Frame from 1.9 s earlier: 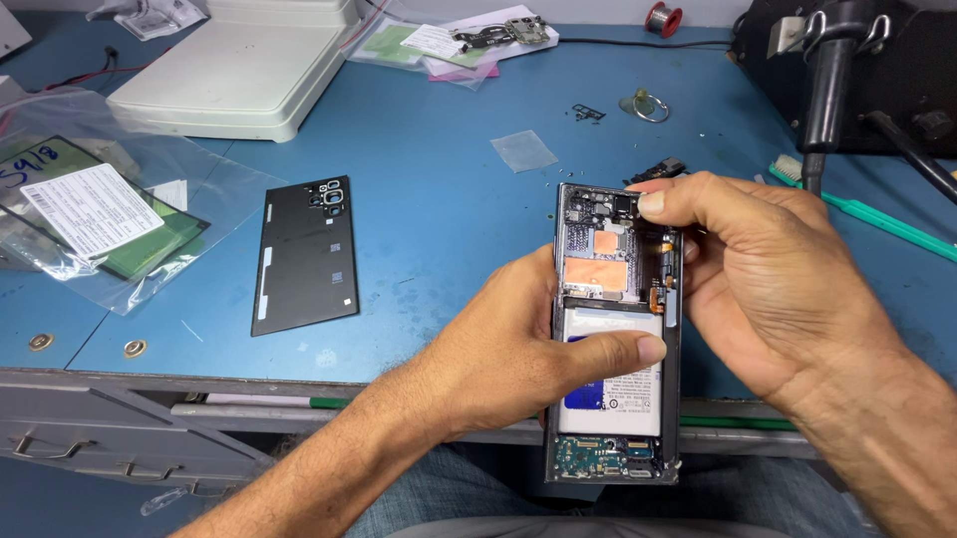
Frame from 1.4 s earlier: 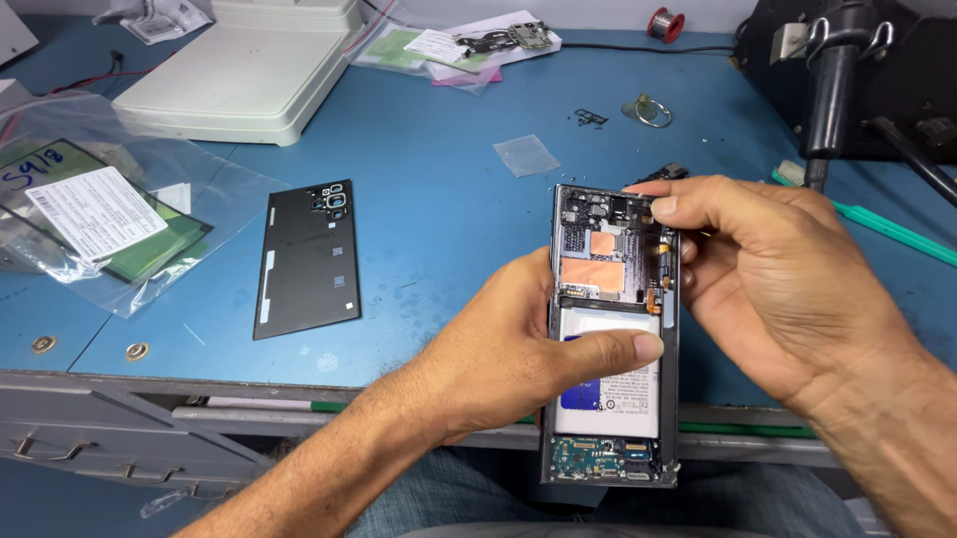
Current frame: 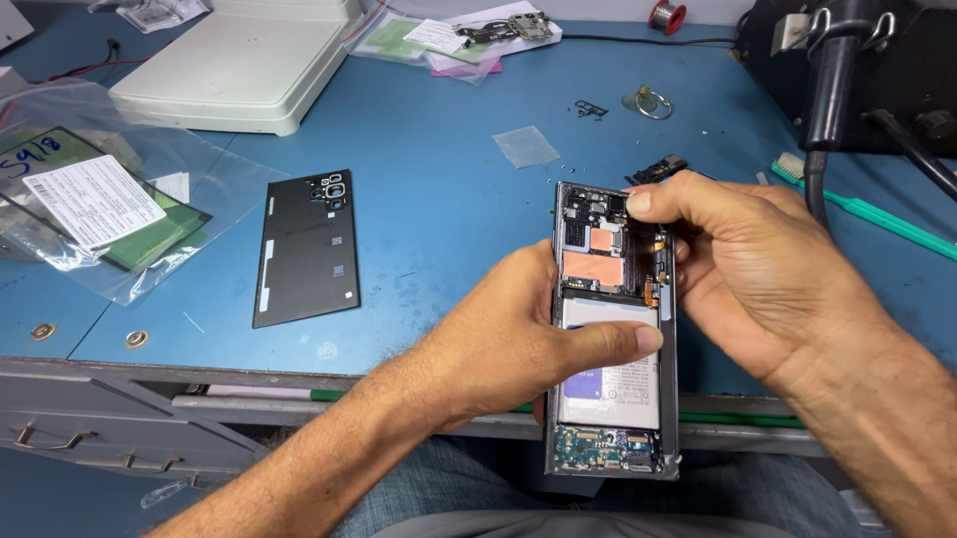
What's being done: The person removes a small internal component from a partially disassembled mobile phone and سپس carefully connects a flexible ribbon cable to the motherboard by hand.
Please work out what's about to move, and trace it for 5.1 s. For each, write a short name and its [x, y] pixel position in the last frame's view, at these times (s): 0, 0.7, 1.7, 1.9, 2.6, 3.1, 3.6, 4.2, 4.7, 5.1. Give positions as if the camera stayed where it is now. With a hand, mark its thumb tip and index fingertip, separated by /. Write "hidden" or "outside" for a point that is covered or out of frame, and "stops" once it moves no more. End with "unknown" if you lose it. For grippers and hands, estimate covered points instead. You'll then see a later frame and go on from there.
opened smartphone with exposed battery and circuit boards: [613, 327] [614, 331] [612, 330] [614, 330] [618, 332] [624, 339] [630, 340] [629, 341] [632, 343] [623, 342]
left hand: [651, 343]/[641, 311] [655, 347]/[644, 314] [654, 340]/[637, 326] [650, 346]/[634, 321] [660, 346]/[652, 316] [673, 375]/[651, 327] [680, 396]/[644, 331] [682, 381]/[657, 327] [676, 391]/[642, 332] [669, 371]/[645, 327]

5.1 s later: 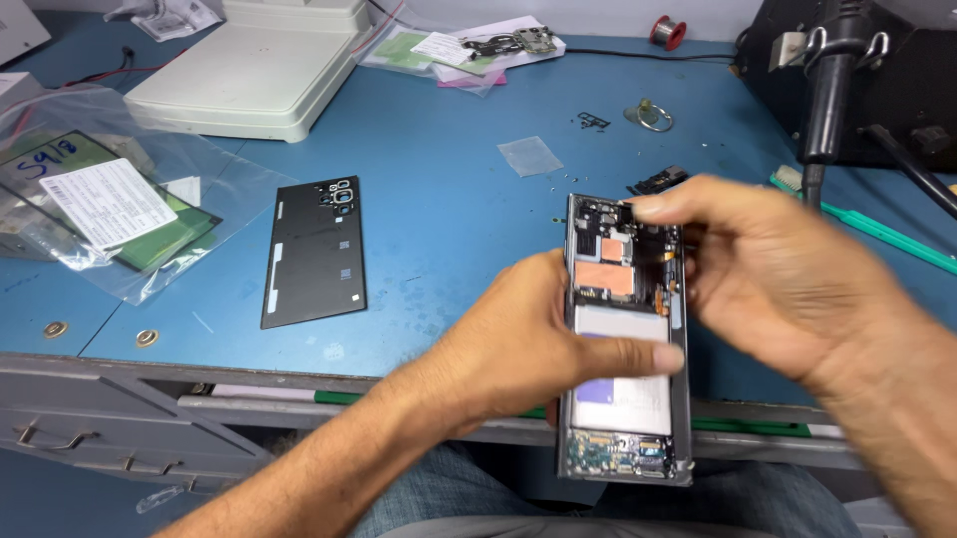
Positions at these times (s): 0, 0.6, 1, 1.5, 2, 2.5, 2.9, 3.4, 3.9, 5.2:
opened smartphone with exposed battery and circuit boards: [625, 338] [554, 361] [554, 378] [554, 370] [551, 384] [553, 383] [550, 377] [556, 392] stops
left hand: [670, 365]/[647, 323] [583, 359]/[579, 320] [594, 380]/[595, 318] [589, 375]/[599, 324] [583, 391]/[595, 319] [584, 389]/[589, 333] [583, 389]/[598, 365] [588, 404]/[593, 358] [587, 403]/[595, 367] [577, 402]/[586, 365]
right hand: [655, 198]/[642, 211] [654, 271]/[622, 256] [634, 268]/[618, 280] [652, 267]/[614, 265] [619, 253]/[600, 292] [627, 268]/[588, 267] [639, 250]/[587, 256] [606, 246]/[593, 282] [625, 259]/[598, 277] [654, 250]/[610, 250]

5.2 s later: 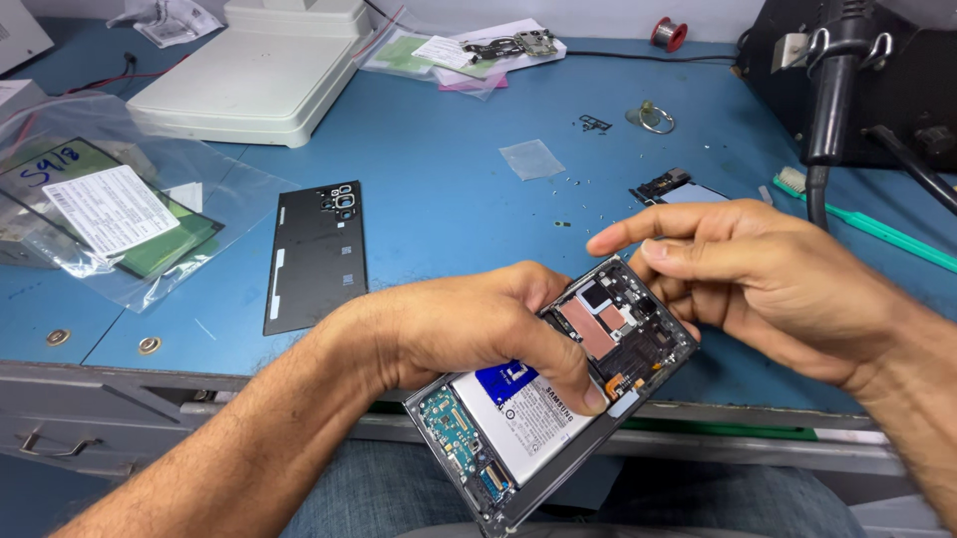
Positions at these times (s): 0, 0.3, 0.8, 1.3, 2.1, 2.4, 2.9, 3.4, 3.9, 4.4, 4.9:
opened smartphone with exposed battery and circuit boards: [556, 387] [552, 391] [553, 400] [557, 395] [559, 398] [559, 393] [548, 390] [557, 333] [544, 286] [556, 283] [551, 283]
left hand: [578, 400]/[588, 363] [585, 402]/[586, 366] [586, 405]/[577, 365] [587, 406]/[591, 377] [593, 412]/[600, 380] [589, 404]/[594, 368] [571, 415]/[594, 364] [529, 357]/[545, 322] [521, 238]/[514, 236] [524, 234]/[525, 235] [527, 239]/[522, 231]
right hand: [653, 248]/[610, 248] [634, 273]/[610, 268] [620, 272]/[608, 295] [652, 261]/[622, 275] [630, 228]/[608, 271] [663, 247]/[630, 256] [690, 237]/[671, 221] [686, 267]/[657, 272] [661, 287]/[639, 303] [682, 243]/[650, 288] [665, 272]/[651, 296]

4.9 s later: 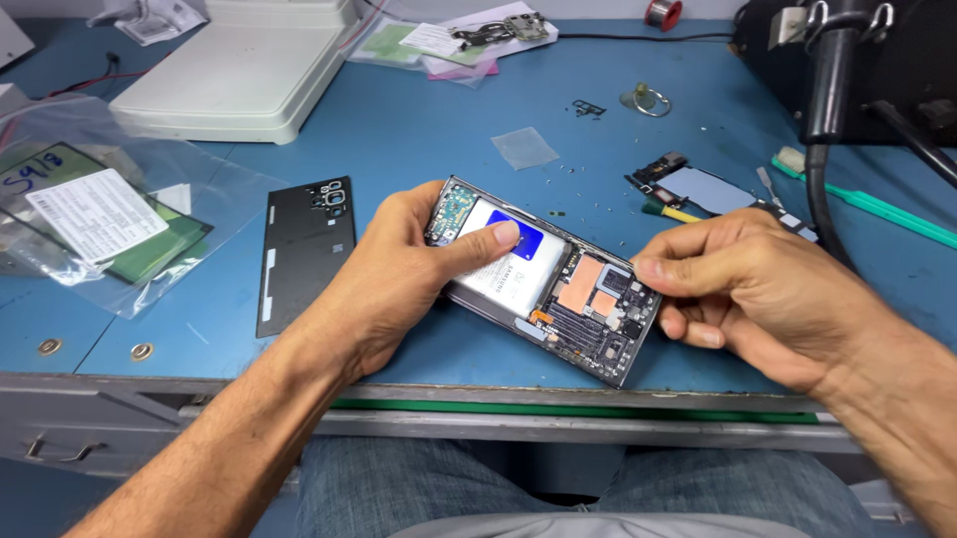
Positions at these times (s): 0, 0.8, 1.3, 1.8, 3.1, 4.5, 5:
opened smartphone with exposed battery and circuit boards: [540, 279] [535, 271] [535, 266] [539, 274] [544, 282] [542, 301] [545, 300]
right hand: [655, 265]/[642, 290] [654, 254]/[634, 275] [665, 236]/[630, 250] [632, 245]/[645, 278] [613, 247]/[656, 284] [608, 257]/[607, 304] [606, 268]/[611, 310]

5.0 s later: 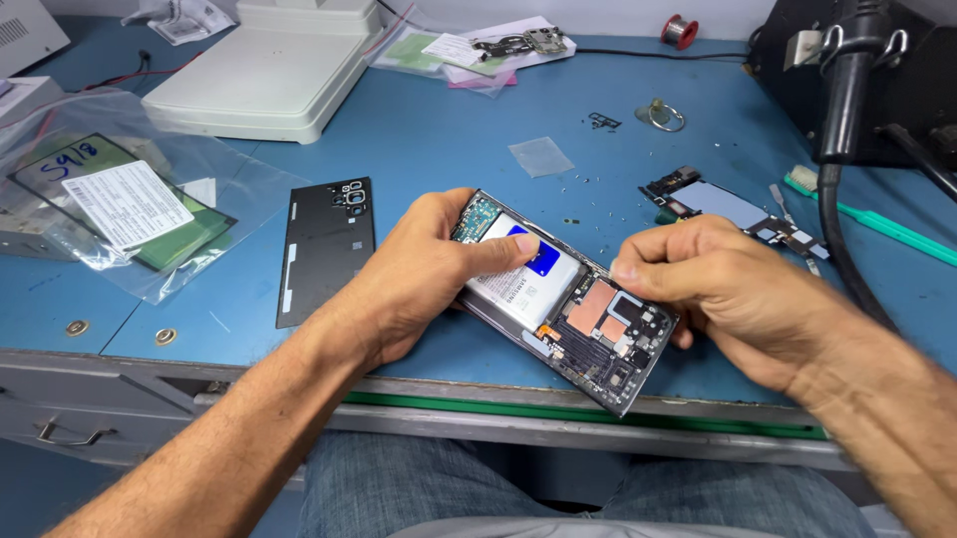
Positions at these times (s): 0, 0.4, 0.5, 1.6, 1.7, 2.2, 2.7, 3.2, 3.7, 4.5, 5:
right hand: [615, 270]/[619, 311] [652, 267]/[617, 288] [649, 294]/[619, 290] [633, 295]/[615, 295] [638, 294]/[617, 296] [610, 287]/[598, 303] [633, 301]/[605, 295] [621, 271]/[599, 305] [602, 271]/[594, 309] [628, 260]/[609, 292] [608, 271]/[634, 308]

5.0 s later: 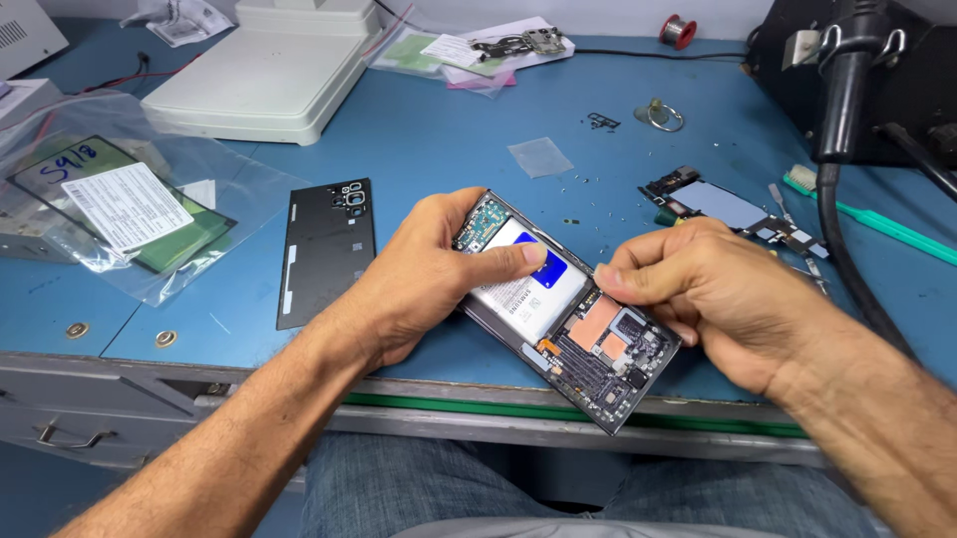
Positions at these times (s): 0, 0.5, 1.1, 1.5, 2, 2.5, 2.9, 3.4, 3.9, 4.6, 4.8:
opened smartphone with exposed battery and circuit boards: [559, 308] [561, 311] [563, 317] [569, 322] [567, 323] [571, 328] [578, 331] [572, 332] [570, 337] [573, 341] [576, 347]
left hand: [542, 257]/[532, 243] [539, 256]/[532, 245] [544, 261]/[536, 250] [545, 265]/[537, 255] [549, 266]/[540, 255] [552, 271]/[548, 260] [555, 277]/[542, 267] [556, 280]/[544, 269] [554, 283]/[541, 270] [556, 283]/[542, 265] [564, 289]/[546, 276]
right hand: [609, 271]/[635, 308] [611, 286]/[598, 303] [615, 291]/[589, 293] [590, 259]/[619, 305] [603, 276]/[599, 305] [604, 278]/[555, 276] [593, 263]/[583, 299] [598, 277]/[586, 299] [598, 287]/[574, 303] [595, 281]/[548, 292] [588, 278]/[573, 302]

